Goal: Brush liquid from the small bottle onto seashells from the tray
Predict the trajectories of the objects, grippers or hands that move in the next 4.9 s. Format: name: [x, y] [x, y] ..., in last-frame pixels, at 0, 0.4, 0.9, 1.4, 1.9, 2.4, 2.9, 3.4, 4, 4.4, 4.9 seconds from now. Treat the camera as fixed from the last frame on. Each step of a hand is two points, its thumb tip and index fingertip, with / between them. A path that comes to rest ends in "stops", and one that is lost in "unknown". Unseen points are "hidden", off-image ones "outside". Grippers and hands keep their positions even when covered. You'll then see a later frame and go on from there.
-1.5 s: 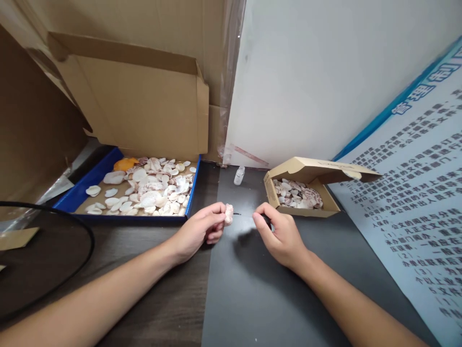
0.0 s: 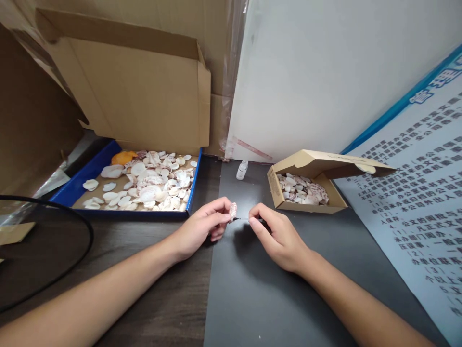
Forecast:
black bottle cap with brush: [251, 220] [255, 216] [255, 225] [252, 223] [252, 220] [255, 220] [254, 224] [254, 221] [256, 220] [253, 228] [246, 230]
left hand: [233, 217]/[229, 218] [234, 216]/[230, 219] [233, 213]/[230, 218] [225, 212]/[224, 211] [225, 215]/[225, 215] [230, 216]/[228, 216] [228, 213]/[226, 213] [227, 216]/[225, 214] [227, 218]/[226, 216] [222, 221]/[223, 218] [225, 217]/[224, 216]
right hand: [251, 218]/[253, 227] [253, 218]/[257, 225] [254, 223]/[259, 227] [248, 228]/[252, 224] [252, 221]/[251, 222] [250, 224]/[254, 223] [249, 226]/[259, 225] [249, 225]/[255, 224] [252, 224]/[259, 225] [248, 233]/[255, 233] [244, 235]/[244, 238]

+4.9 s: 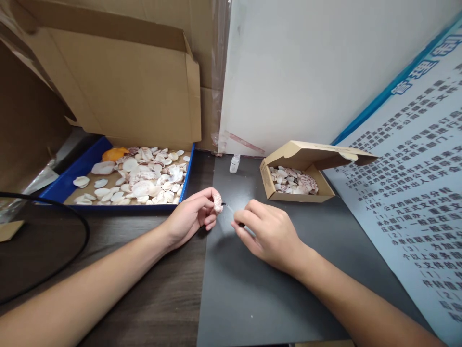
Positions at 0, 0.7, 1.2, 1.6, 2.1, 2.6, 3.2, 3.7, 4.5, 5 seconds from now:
small pinkish-white seashell: [217, 202] [218, 203] [219, 203] [219, 202] [222, 203] [223, 205] stops
black bottle cap with brush: [238, 220] [240, 219] [242, 216] [243, 213] [243, 217] [248, 212] [245, 220] [248, 211] [265, 235] [283, 260]
left hand: [217, 208]/[216, 207] [217, 209]/[216, 206] [219, 209]/[217, 206] [219, 214]/[218, 205] [222, 214]/[219, 207] [227, 211]/[223, 208] [231, 212]/[228, 211] [226, 212]/[223, 211] stops
right hand: [235, 224]/[236, 227] [238, 220]/[239, 222] [239, 217]/[243, 219] [240, 216]/[241, 219] [241, 215]/[244, 217] [243, 215]/[246, 218] [240, 220]/[242, 221] [243, 216]/[246, 218] unknown

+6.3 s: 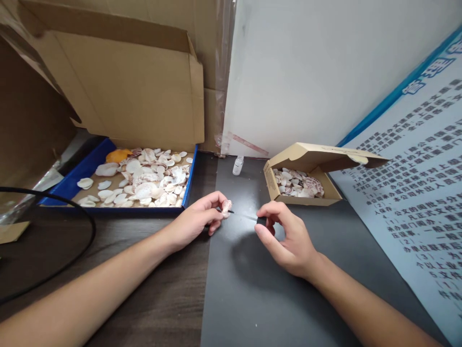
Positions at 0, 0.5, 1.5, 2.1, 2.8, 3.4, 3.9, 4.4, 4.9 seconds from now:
black bottle cap with brush: [256, 220] [254, 219] [252, 221] [253, 220] [252, 223] [251, 225] [255, 221] [253, 229] [253, 229]
right hand: [257, 226]/[257, 220] [254, 226]/[256, 223] [253, 228]/[256, 223] [255, 226]/[258, 222] [254, 229]/[258, 225] [251, 232]/[251, 227] [255, 228]/[255, 225] [254, 235]/[250, 230] [255, 234]/[253, 229]

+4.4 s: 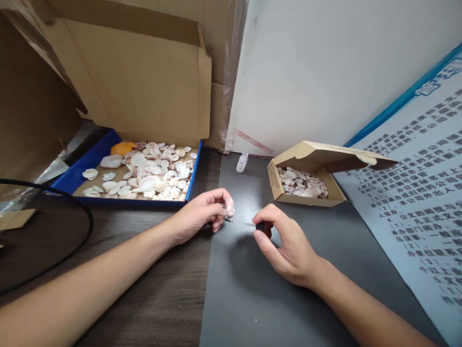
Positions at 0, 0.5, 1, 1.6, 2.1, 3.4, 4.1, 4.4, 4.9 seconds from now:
left hand: [229, 215]/[229, 210] [229, 212]/[227, 210] [230, 215]/[229, 213] [229, 216]/[229, 214] [230, 214]/[229, 214] [230, 212]/[229, 213] [234, 202]/[229, 203] stops

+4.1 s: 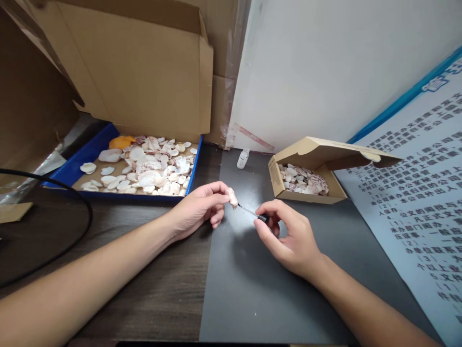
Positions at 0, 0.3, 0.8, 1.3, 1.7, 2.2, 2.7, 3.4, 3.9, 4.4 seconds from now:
left hand: [235, 197]/[230, 199] [234, 198]/[229, 199] [234, 198]/[229, 200] [234, 198]/[229, 199] [234, 199]/[230, 200] [235, 200]/[229, 201] [228, 207]/[227, 206] stops

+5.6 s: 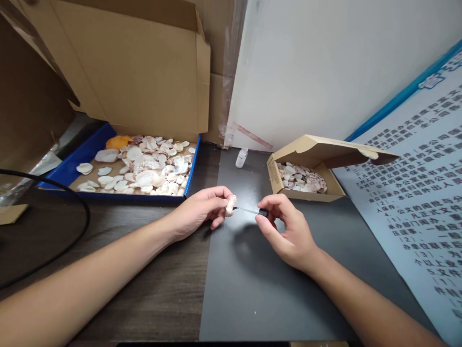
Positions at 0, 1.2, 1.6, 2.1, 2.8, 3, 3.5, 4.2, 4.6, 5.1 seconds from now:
left hand: [233, 203]/[231, 207] [233, 203]/[231, 206] [233, 204]/[231, 205] [232, 207]/[229, 205] [233, 208]/[229, 204] [235, 210]/[230, 206] [237, 211]/[231, 208] [241, 210]/[234, 212] stops

